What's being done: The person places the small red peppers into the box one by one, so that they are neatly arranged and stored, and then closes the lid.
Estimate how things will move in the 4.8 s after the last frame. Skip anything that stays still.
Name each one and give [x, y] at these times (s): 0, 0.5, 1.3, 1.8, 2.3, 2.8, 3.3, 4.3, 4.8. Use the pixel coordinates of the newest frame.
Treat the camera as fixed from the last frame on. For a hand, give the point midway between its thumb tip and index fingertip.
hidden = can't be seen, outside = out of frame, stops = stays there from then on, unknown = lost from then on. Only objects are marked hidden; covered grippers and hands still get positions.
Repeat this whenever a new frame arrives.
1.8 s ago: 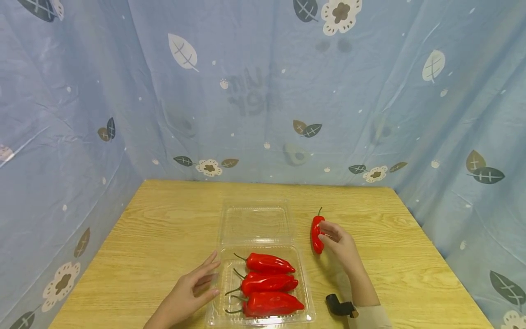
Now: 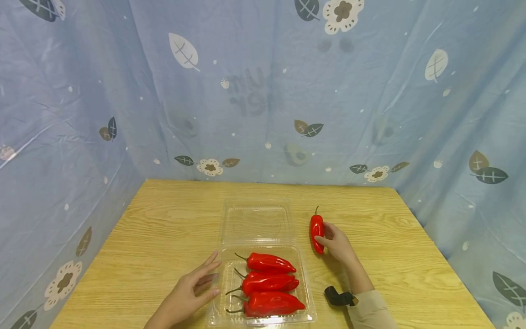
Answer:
small red pepper: [316, 233] [312, 232] [315, 230] [316, 230] [316, 228] [312, 228] [301, 233] [281, 245] [271, 257]
right hand: [321, 231] [321, 233] [323, 234] [326, 234] [325, 232] [320, 232] [309, 237] [289, 248] [278, 258]

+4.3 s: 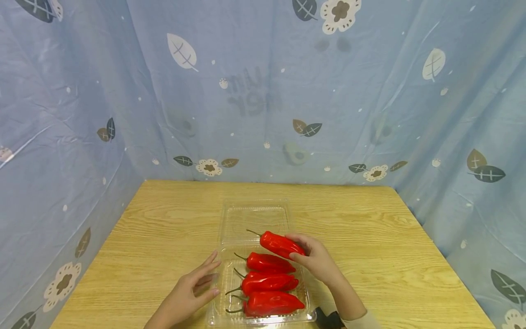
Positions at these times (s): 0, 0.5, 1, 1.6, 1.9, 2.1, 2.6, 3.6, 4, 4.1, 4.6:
small red pepper: [280, 245] [270, 256] [269, 262] stops
right hand: [288, 248] [277, 258] [275, 262] [274, 264] [273, 264] [274, 263] [274, 258] [298, 233] [302, 226] [301, 224] [298, 222]

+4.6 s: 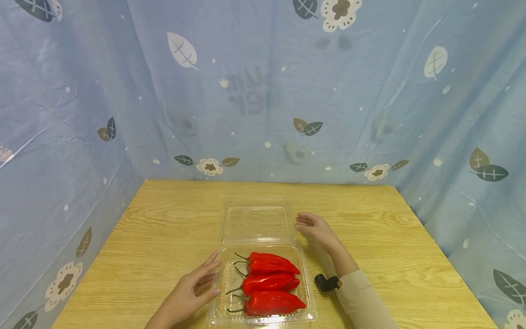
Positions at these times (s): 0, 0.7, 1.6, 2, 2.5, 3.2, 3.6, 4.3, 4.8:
right hand: [299, 221] [295, 220] [295, 215] [296, 211] [298, 211] [302, 217] [305, 222] [307, 232] [310, 243]

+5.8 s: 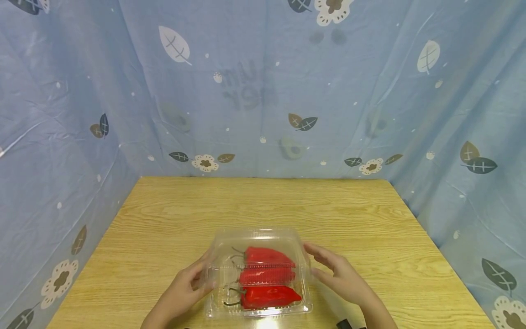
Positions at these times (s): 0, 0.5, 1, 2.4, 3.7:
left hand: [217, 269] [211, 268] [205, 260] [215, 282] unknown
right hand: [308, 258] [309, 262] [307, 268] [303, 279] unknown

